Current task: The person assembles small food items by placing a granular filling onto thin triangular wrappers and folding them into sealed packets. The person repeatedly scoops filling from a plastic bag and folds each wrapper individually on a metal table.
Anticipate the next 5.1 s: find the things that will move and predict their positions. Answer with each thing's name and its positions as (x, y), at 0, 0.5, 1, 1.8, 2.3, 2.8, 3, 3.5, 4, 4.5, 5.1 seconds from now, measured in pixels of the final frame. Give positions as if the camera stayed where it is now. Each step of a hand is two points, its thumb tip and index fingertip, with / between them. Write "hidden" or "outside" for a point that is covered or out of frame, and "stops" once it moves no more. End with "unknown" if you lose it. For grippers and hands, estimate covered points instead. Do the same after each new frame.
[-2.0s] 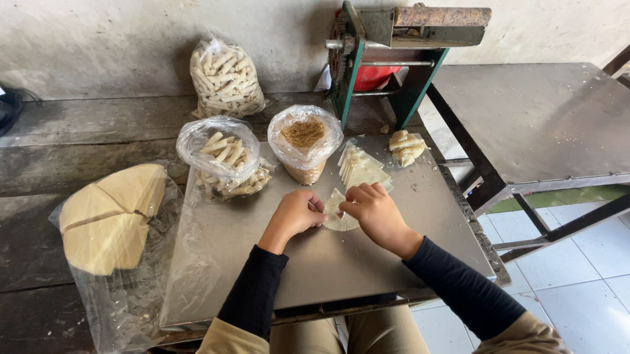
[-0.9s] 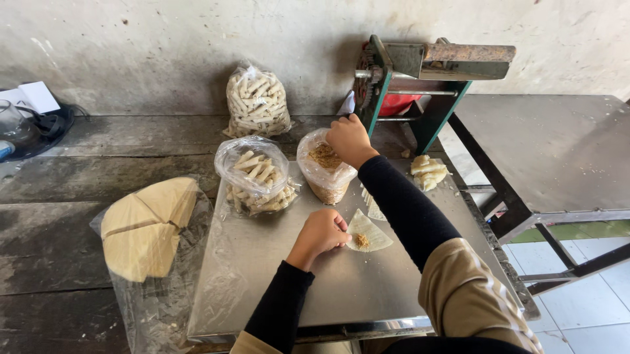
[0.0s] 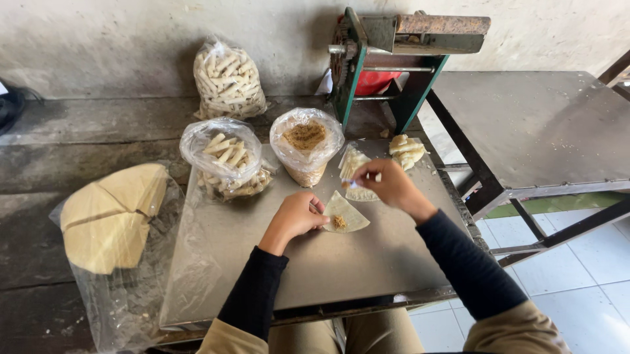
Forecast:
small white scoop: (351, 184) (346, 218) (351, 196) (304, 141) stops
left hand: (328, 219)/(321, 212) (325, 211)/(327, 210) (327, 220)/(328, 211) (337, 219)/(333, 210) (338, 225)/(336, 217) (335, 234)/(334, 221) (335, 230)/(333, 221) (337, 224)/(329, 216) (336, 221)/(331, 216) (337, 219)/(326, 217) (335, 214)/(327, 213)
right hand: (356, 183)/(353, 181) (359, 217)/(353, 217) (361, 189)/(353, 190) (358, 220)/(365, 209) (353, 218)/(358, 214) (348, 227)/(343, 219) (346, 228)/(342, 221) (342, 219)/(342, 217) (344, 214)/(346, 212) (340, 216)/(346, 214) (342, 208)/(347, 207)

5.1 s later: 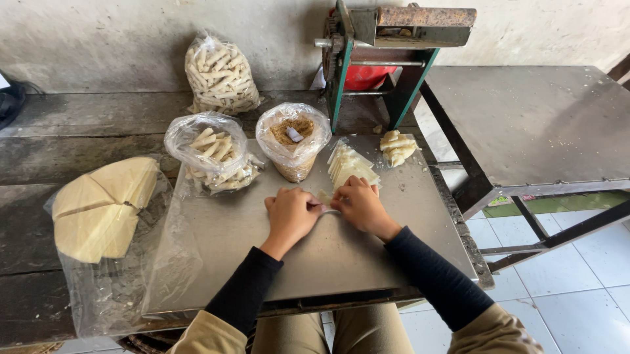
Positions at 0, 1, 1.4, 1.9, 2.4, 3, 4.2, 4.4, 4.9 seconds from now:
thin triangular wrapper: (327, 205) (324, 206) (326, 207) (322, 188) hidden hidden hidden hidden hidden
thin triangular wrapper: hidden hidden hidden hidden (343, 186) (340, 180) (333, 203) stops
left hand: (324, 209)/(317, 209) (322, 206)/(319, 205) (323, 207)/(321, 207) (324, 191)/(321, 189) (272, 161)/(264, 161) (330, 193)/(333, 190) (317, 198)/(308, 205) (319, 204)/(310, 204) (313, 198)/(309, 197)
right hand: (333, 204)/(337, 203) (329, 205)/(329, 201) (332, 204)/(332, 202) (323, 182)/(332, 176) (344, 181)/(350, 178) (342, 189)/(343, 186) (312, 134)/(319, 134) (293, 135)/(305, 126) (300, 119)/(296, 121)

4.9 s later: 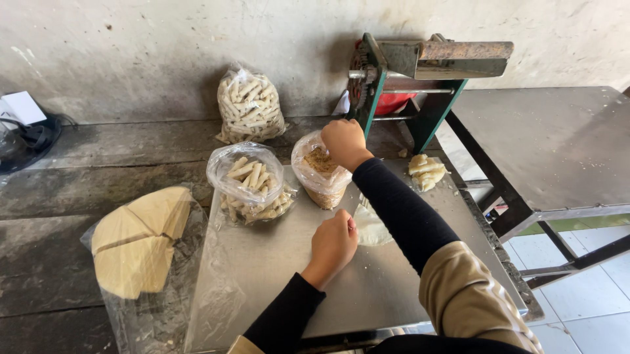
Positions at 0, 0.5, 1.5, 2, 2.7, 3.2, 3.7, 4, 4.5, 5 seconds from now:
small white scoop: (325, 158) (324, 157) (369, 231) (357, 198) (342, 155) (326, 159) (369, 192) (369, 232) (346, 195) (321, 157)
thin triangular wrapper: (371, 230) (371, 230) (368, 234) (358, 231) (367, 234) (369, 234) (369, 234) (365, 232) (366, 233) (373, 235)
left hand: (354, 226)/(350, 225) (356, 234)/(349, 226) (353, 245)/(345, 228) (352, 246)/(345, 229) (349, 245)/(343, 229) (351, 244)/(345, 228) (354, 244)/(346, 228) (348, 230)/(347, 227) (352, 239)/(350, 226) (364, 232)/(358, 229)
right hand: (333, 145)/(330, 146) (331, 154)/(325, 153) (379, 228)/(376, 226) (377, 245)/(376, 243) (354, 152)/(350, 149) (330, 155)/(325, 154) (377, 191)/(374, 189) (377, 227)/(374, 227) (390, 231)/(381, 227) (342, 159)/(346, 146)

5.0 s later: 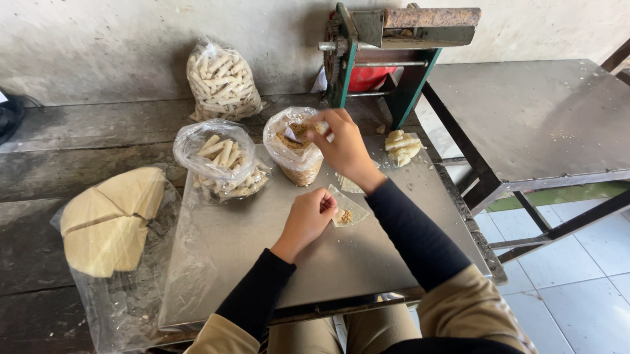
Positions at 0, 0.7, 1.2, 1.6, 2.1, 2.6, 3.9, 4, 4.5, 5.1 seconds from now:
thin triangular wrapper: (346, 210) (346, 209) (339, 205) (339, 204) (338, 207) (336, 195) stops
left hand: (337, 208)/(331, 205) (341, 214)/(335, 213) (340, 215)/(333, 210) (342, 223)/(336, 216) (334, 208)/(328, 206) (335, 210)/(333, 212) (331, 197)/(326, 199) (332, 197)/(326, 193) (332, 200)/(330, 200) (339, 196)/(332, 193)
right hand: (311, 134)/(314, 120) (362, 210)/(366, 207) (346, 221)/(343, 212) (345, 224)/(344, 216) (341, 208)/(344, 204) (346, 213)/(346, 210) (340, 196)/(343, 192) (340, 193)/(343, 190) (343, 198)/(344, 196) (347, 172)/(351, 170)

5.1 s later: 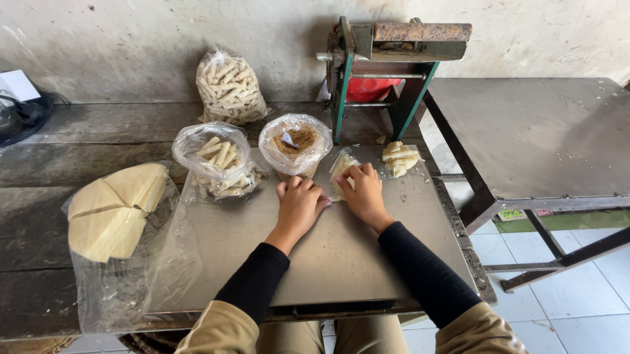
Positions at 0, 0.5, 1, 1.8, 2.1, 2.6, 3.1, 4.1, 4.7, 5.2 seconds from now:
small white scoop: (287, 139) (287, 139) (287, 139) (287, 139) (287, 139) (287, 139) (287, 139) (290, 142) (304, 142) (297, 146)
thin triangular wrapper: hidden hidden (348, 177) (351, 178) (349, 175) (356, 176) (346, 191) (326, 222) stops
left hand: (330, 202)/(324, 199) (217, 145)/(201, 143) (332, 190)/(335, 190) (340, 190)/(342, 179) (340, 191)/(340, 186) (337, 186)/(341, 181) (310, 187)/(316, 203) (308, 216)/(306, 208) stops
right hand: (339, 179)/(344, 177) (346, 191)/(349, 185) (343, 195)/(345, 191) (350, 191)/(364, 184) (353, 187)/(361, 185) (369, 162)/(372, 162) (330, 199)/(329, 196) (298, 145)/(300, 143) (308, 137)/(309, 136) (303, 142)/(300, 139)

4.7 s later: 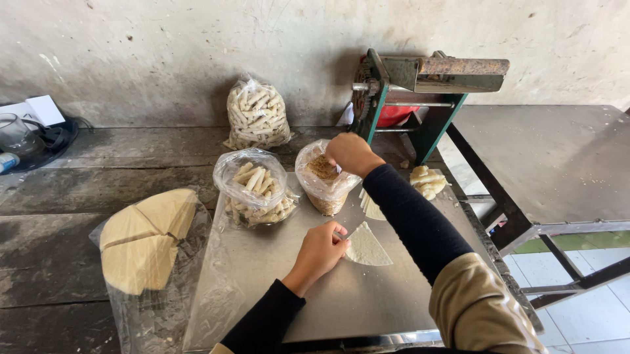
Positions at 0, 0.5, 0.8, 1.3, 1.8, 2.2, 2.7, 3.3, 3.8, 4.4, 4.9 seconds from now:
small white scoop: (337, 167) (330, 171) (345, 162) (367, 245) (365, 203) (364, 173) (329, 171) (355, 169) (372, 250) (373, 202) (328, 165)
left hand: (348, 242)/(344, 234) (349, 243)/(343, 236) (349, 245)/(343, 239) (353, 252)/(348, 246) (352, 253)/(347, 246) (351, 254)/(348, 245) (350, 253)/(347, 245) (352, 253)/(348, 245) (353, 253)/(348, 246) (354, 248)/(350, 242) (365, 251)/(362, 242)
right hand: (339, 162)/(340, 161) (334, 167)/(331, 164) (350, 161)/(347, 158) (376, 241)/(373, 240) (390, 260)/(383, 251) (373, 173)/(370, 169) (332, 166)/(327, 166) (360, 168)/(358, 164) (383, 247)/(372, 243) (384, 202)/(383, 200) (378, 225)/(384, 223)

